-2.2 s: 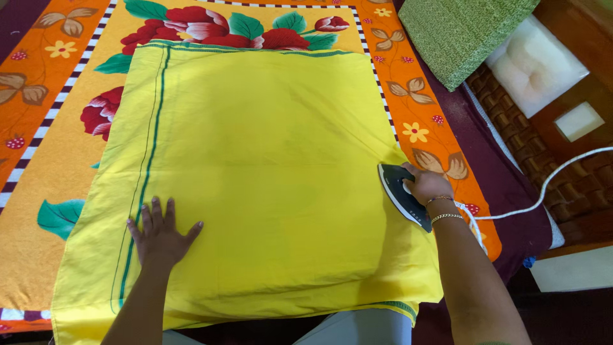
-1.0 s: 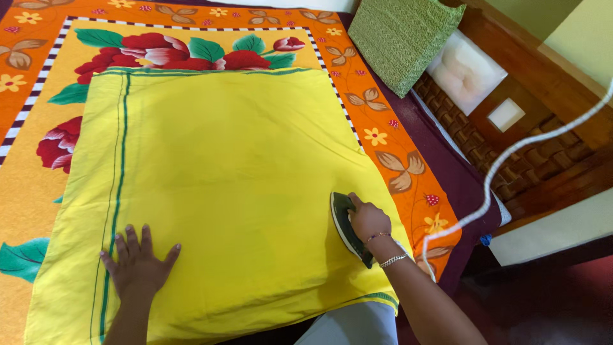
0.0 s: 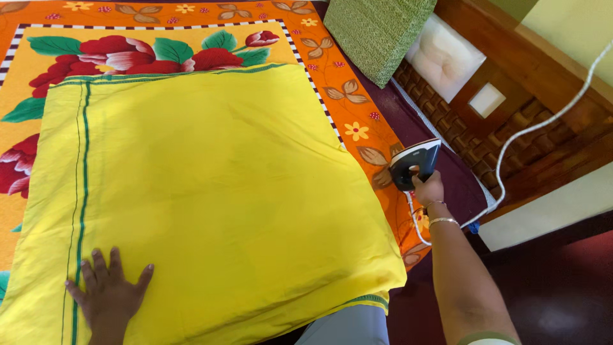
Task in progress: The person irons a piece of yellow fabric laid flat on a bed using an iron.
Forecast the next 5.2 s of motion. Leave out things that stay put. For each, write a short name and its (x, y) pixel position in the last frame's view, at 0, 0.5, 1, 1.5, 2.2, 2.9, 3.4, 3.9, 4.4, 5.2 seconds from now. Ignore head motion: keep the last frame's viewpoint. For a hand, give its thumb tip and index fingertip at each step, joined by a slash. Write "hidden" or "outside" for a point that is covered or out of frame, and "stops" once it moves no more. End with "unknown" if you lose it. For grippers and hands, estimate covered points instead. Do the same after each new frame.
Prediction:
yellow fabric with green stripes: (196, 196) (196, 196) (196, 196) (196, 196) (196, 196) (232, 191) (235, 194) (231, 194) (240, 202) (255, 214)
left hand: (151, 269)/(111, 248) (156, 265)/(119, 244) (290, 259)/(276, 224) (243, 267)/(228, 240) (88, 313)/(22, 324) (108, 298)/(75, 302) (76, 313)/(71, 311) (65, 335)/(60, 336) outside outside
right hand: (411, 175)/(425, 172) (400, 178)/(414, 171) (386, 185)/(399, 192) (329, 234)/(334, 214) (367, 223)/(381, 212) (356, 216)/(368, 210) (378, 213)/(380, 214) (391, 225)/(394, 234) (415, 227)/(412, 231) (415, 273)/(416, 274)

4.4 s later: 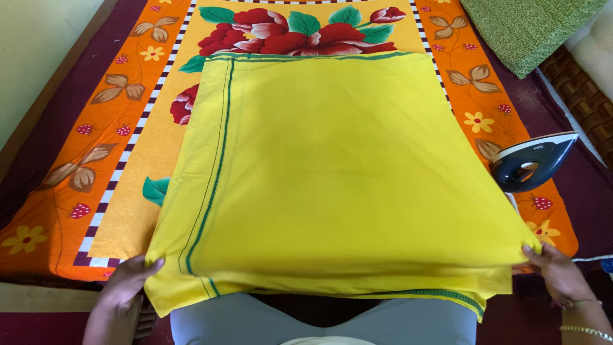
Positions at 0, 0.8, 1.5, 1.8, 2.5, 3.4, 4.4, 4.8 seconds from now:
yellow fabric with green stripes: (328, 171) (339, 182) (335, 183) (340, 184) (330, 188) (337, 200) (330, 181) (330, 181)
left hand: (165, 259)/(168, 262) (179, 303)/(173, 294) (188, 237)/(166, 236) (184, 241)/(181, 246) (163, 254)/(165, 259) (168, 292)/(167, 296) (266, 176)/(247, 157) (328, 194)/(320, 174)
right hand: (521, 243)/(516, 246) (506, 293)/(506, 295) (489, 227)/(493, 238) (513, 224)/(507, 231) (514, 245)/(508, 253) (519, 294)/(527, 301) (397, 174)/(417, 156) (331, 191)/(335, 170)

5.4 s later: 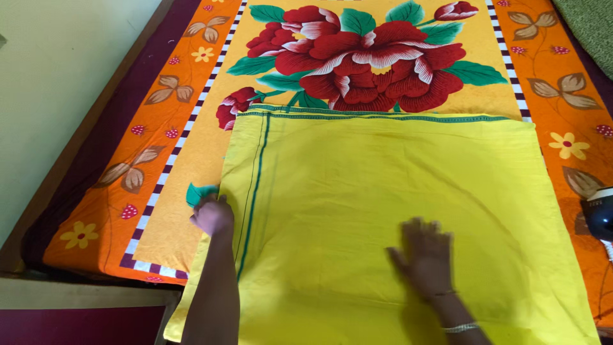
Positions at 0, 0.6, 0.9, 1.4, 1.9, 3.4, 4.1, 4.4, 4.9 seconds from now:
dark electric iron with white cord: (601, 215) (601, 215) (601, 215) (601, 215) (601, 215) (566, 306) (563, 284) (563, 270) (565, 255)
yellow fabric with green stripes: (383, 225) (343, 232) (343, 232) (352, 238) (374, 240) (374, 240) (362, 190) (357, 189) (339, 211)
left hand: (224, 198)/(213, 199) (343, 270)/(332, 236) (263, 246)/(239, 221) (338, 265)/(318, 228) (336, 264)/(322, 233) (412, 223)/(412, 203) (511, 169)/(506, 168) (518, 165)/(513, 164) (508, 191)/(518, 182)
right hand: (392, 251)/(409, 224) (358, 272)/(366, 242) (523, 274)/(536, 266) (562, 266)/(576, 265) (409, 276)/(427, 245) (564, 285)/(574, 261) (564, 274)/(581, 255) (565, 265)/(577, 236) (573, 242)/(584, 222)

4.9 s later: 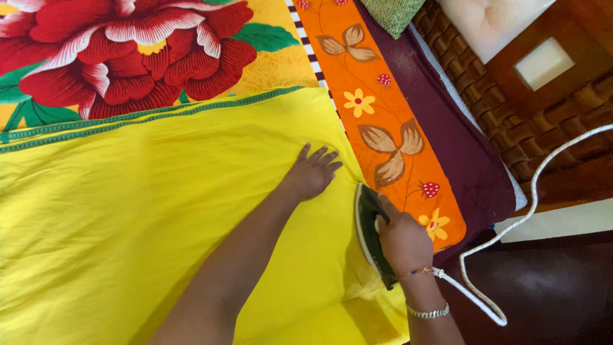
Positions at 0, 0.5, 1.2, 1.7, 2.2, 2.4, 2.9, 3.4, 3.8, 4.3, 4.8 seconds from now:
dark electric iron with white cord: (375, 234) (394, 243) (369, 246) (381, 252) (388, 258) (391, 267) (370, 235) (356, 254) (349, 229) (342, 268) (333, 248)
left hand: (330, 175)/(338, 163) (316, 189)/(313, 166) (187, 304)/(158, 266) (182, 309)/(151, 271) (180, 308)/(149, 273) (180, 307)/(150, 273) (213, 295)/(182, 260) (282, 276)/(273, 239) (281, 277)/(271, 240) (276, 277)/(268, 244) (277, 285)/(267, 250)
right hand: (378, 220)/(383, 196) (398, 228)/(407, 203) (365, 225)/(369, 203) (381, 232)/(388, 210) (386, 238)/(390, 215) (390, 246)/(395, 222) (367, 216)/(372, 194) (356, 236)/(362, 212) (345, 209)/(349, 188) (341, 247)/(347, 223) (329, 227)/(334, 203)

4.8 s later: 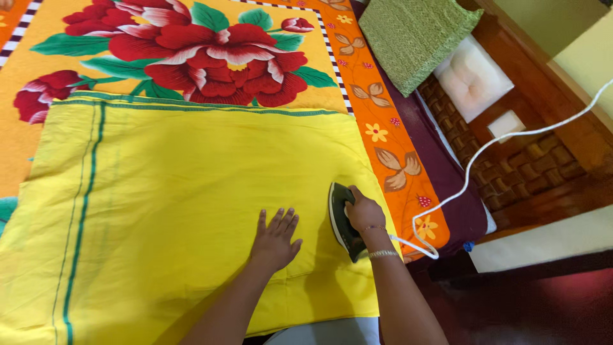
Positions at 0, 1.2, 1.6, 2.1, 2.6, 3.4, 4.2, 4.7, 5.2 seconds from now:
dark electric iron with white cord: (347, 220) (334, 248) (328, 230) (322, 250) (311, 233) (306, 250) (300, 271) (282, 242) (283, 272)
left hand: (299, 243)/(294, 216) (268, 249)/(262, 219) (266, 247)/(261, 219) (264, 246)/(259, 218) (263, 247)/(256, 216) (232, 257)/(219, 228) (196, 255)/(172, 228) stops
right hand: (346, 204)/(351, 188) (334, 233)/(337, 215) (328, 213)/(333, 196) (322, 236)/(326, 217) (309, 216)/(312, 198) (305, 236)/(307, 215) (298, 259)/(300, 236) (278, 228)/(279, 208) (281, 261)/(280, 237)

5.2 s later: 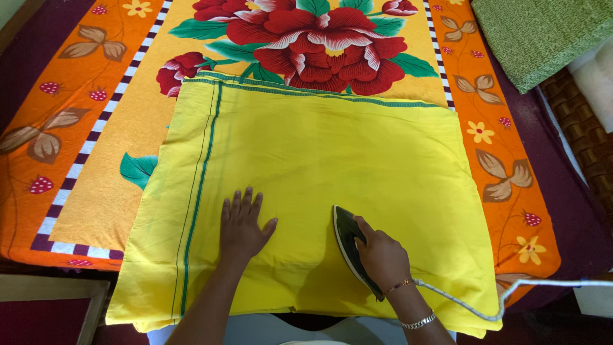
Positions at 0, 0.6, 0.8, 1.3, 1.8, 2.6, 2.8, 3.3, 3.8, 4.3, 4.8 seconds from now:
dark electric iron with white cord: (356, 250) (339, 217) (338, 234) (328, 240) (311, 230) (296, 216) (292, 234) (293, 226) (280, 229) (277, 223) (262, 237)
left hand: (274, 220)/(257, 193) (272, 220)/(256, 193) (272, 220)/(256, 194) (271, 222)/(254, 194) (256, 225)/(244, 196) (243, 230)/(227, 201) (235, 227)/(226, 202) (229, 226)/(224, 203) (220, 220)/(224, 202) (200, 219)/(194, 196) (184, 215)/(179, 197)
right hand: (356, 240)/(357, 217) (337, 203)/(338, 183) (337, 221)/(336, 200) (328, 231)/(327, 209) (310, 222)/(307, 199) (291, 203)/(289, 182) (291, 227)/(287, 204) (288, 212)/(287, 191) (278, 220)/(273, 198) (277, 214)/(271, 194) (262, 230)/(254, 210)

